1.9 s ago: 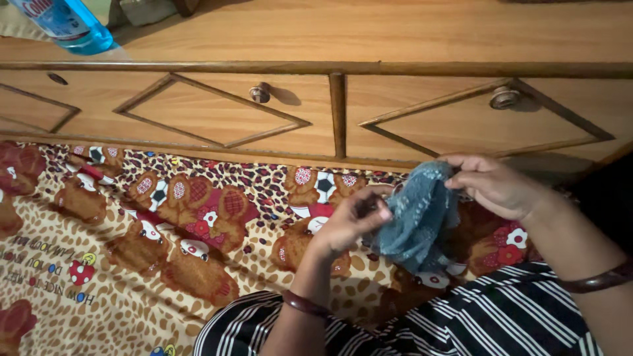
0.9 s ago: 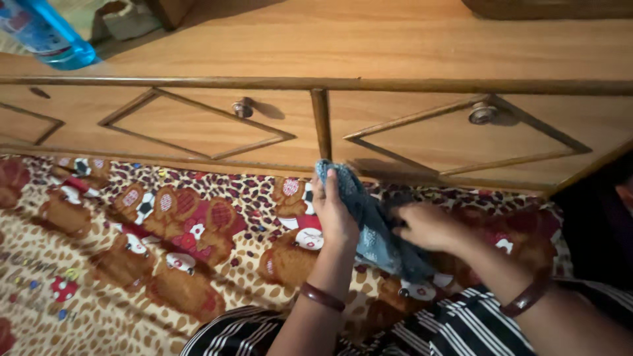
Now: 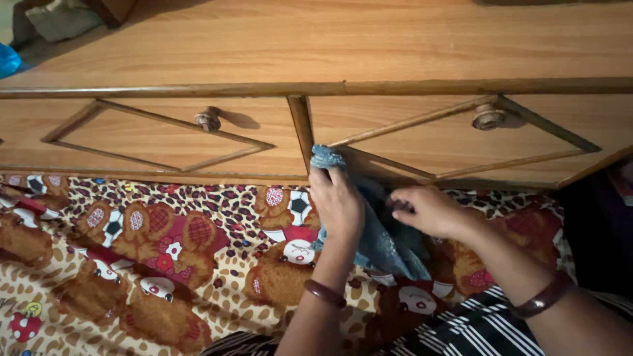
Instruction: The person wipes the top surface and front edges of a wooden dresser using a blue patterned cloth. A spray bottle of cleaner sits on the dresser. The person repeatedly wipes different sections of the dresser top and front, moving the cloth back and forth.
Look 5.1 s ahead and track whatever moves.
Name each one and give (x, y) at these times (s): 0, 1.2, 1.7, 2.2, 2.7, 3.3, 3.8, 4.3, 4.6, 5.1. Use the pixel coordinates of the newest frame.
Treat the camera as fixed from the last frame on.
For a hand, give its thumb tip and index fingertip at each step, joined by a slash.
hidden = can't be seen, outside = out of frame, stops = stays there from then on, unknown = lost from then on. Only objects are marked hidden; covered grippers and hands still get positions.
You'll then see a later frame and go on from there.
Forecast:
blue patterned cloth: (381, 229) (390, 232) (366, 237) (372, 225) (397, 251) (371, 260) (376, 241) (370, 235) (367, 231) (367, 243)
left hand: (345, 179)/(334, 166) (368, 193)/(362, 174) (412, 211)/(404, 186) (436, 214)/(440, 205) (352, 231)/(367, 210) (321, 240)/(348, 217) (299, 216)/(298, 208) (301, 233)/(298, 220) (299, 224)/(295, 216) (291, 226)/(291, 213)
right hand: (395, 216)/(393, 204) (446, 180)/(442, 174) (449, 179)/(446, 173) (469, 175)/(464, 170) (467, 169)/(455, 160) (387, 237)/(380, 222) (426, 186)/(415, 184) (346, 223)/(353, 198) (331, 227)/(325, 204) (356, 215)/(341, 200)

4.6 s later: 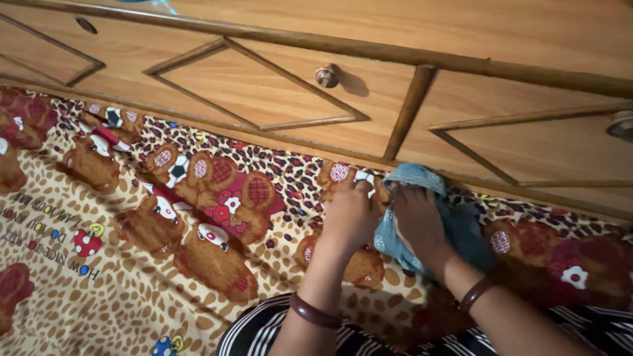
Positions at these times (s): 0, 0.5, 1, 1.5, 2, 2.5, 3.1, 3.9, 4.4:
blue patterned cloth: (435, 220) (433, 232) (454, 226) (469, 224) (463, 224) (460, 221) (460, 261) (527, 167) (495, 120)
left hand: (374, 198)/(369, 190) (364, 199)/(364, 187) (360, 211)/(361, 204) (362, 216)/(362, 208) (377, 214)/(377, 204) (386, 215)/(388, 207) (415, 237)/(423, 214) (384, 194)/(368, 162) (400, 230)/(394, 197)
right hand: (396, 210)/(395, 186) (426, 201)/(412, 185) (502, 213)/(494, 200) (609, 197)/(597, 195) (570, 173)/(565, 162) (523, 197)/(531, 185) (466, 257)/(457, 210) outside/(627, 40) (419, 41)/(430, 47)

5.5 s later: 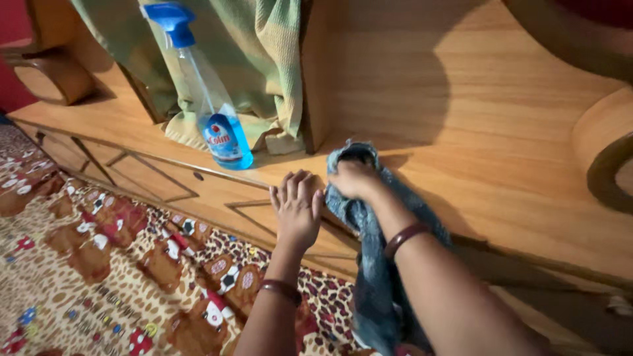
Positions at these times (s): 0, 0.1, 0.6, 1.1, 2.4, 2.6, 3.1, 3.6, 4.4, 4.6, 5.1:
blue patterned cloth: (376, 237) (372, 245) (464, 248) (481, 207) (445, 215) (446, 213) (463, 182) (441, 169) (396, 128) (376, 165) (339, 172)
left hand: (318, 190)/(309, 173) (317, 190)/(309, 173) (326, 181)/(315, 169) (374, 175)/(365, 160) (368, 175)/(364, 158) (368, 171)/(358, 148) (361, 163)/(349, 142) (357, 160)/(340, 137) (332, 152)/(313, 136) (324, 155)/(307, 136) (317, 147)/(296, 136)
right hand: (329, 174)/(341, 170) (335, 170)/(349, 169) (482, 164)/(505, 168) (501, 110)/(517, 126) (483, 144)/(511, 144) (465, 137)/(483, 130) (472, 90)/(485, 96) (421, 102)/(423, 88) (339, 53)/(352, 30) (339, 94)/(332, 85) (314, 84)/(318, 73)

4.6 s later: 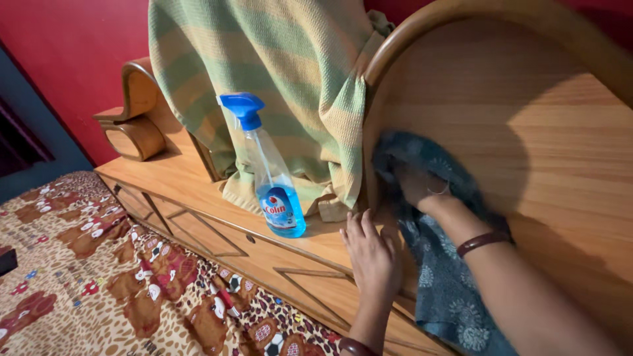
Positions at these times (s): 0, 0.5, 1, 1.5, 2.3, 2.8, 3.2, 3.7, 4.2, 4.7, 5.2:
blue patterned cloth: (440, 242) (395, 244) (407, 284) (517, 313) (462, 306) (577, 346) outside outside outside outside (559, 353)
left hand: (384, 235)/(365, 212) (377, 226)/(353, 211) (369, 232)/(360, 212) (378, 238)/(363, 212) (377, 241)/(365, 217) (375, 245)/(368, 219) (382, 246)/(382, 221) (446, 257)/(444, 235) (446, 255)/(440, 237) (443, 257)/(445, 243) (432, 261)/(442, 244)
right hand: (398, 165)/(390, 155) (369, 153)/(373, 140) (373, 216)/(386, 215) (593, 248)/(609, 264) (407, 226)/(421, 214) (606, 253)/outside (520, 286)/(549, 285) (583, 269)/(606, 262) (510, 280)/(525, 261) (603, 296)/outside (543, 248)/(565, 235)

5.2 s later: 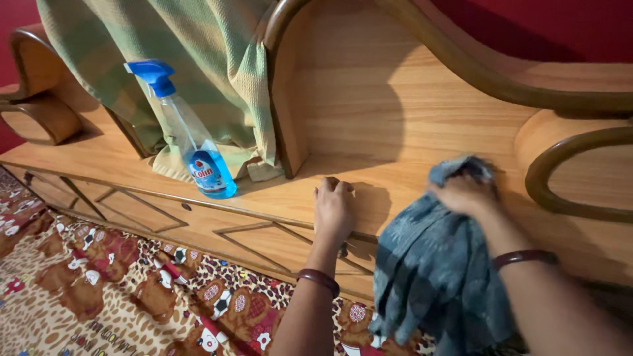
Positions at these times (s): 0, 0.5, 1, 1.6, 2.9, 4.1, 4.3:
blue patterned cloth: (440, 259) (440, 274) (457, 261) (548, 318) (402, 257) (387, 259) (395, 262)
left hand: (342, 203)/(349, 188) (349, 201)/(352, 188) (345, 203)/(352, 188) (351, 203)/(356, 189) (289, 225)/(276, 200) stops
right hand: (426, 182)/(445, 172) (453, 206)/(467, 226) (457, 182)/(482, 171) (552, 238)/(581, 236) (331, 223)/(344, 221) (331, 219)/(339, 207) (351, 218)/(358, 210)

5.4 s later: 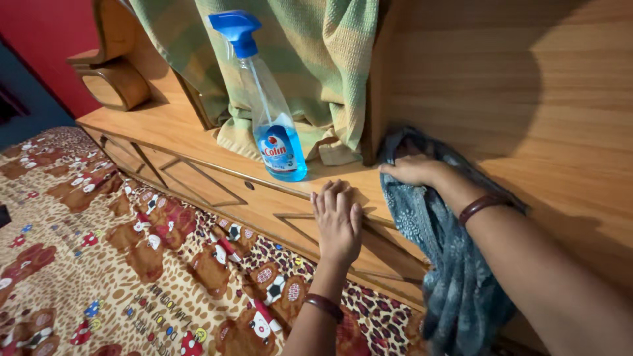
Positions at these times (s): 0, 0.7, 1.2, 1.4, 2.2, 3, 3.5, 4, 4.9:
blue patterned cloth: (450, 237) (495, 300) outside outside outside outside (451, 335) outside outside
left hand: (358, 203)/(351, 188) (387, 300)/(375, 262) outside outside/(363, 345) outside/(377, 342) outside/(332, 333) outside/(339, 331) outside outside/(347, 350)
right hand: (382, 168)/(390, 157) (446, 259)/(455, 234) (532, 346)/(531, 320) (501, 334)/(510, 319) (478, 326)/(495, 322) (480, 345)/(483, 342) (408, 285)/(411, 277) (447, 320)/(448, 313) outside/(468, 332)

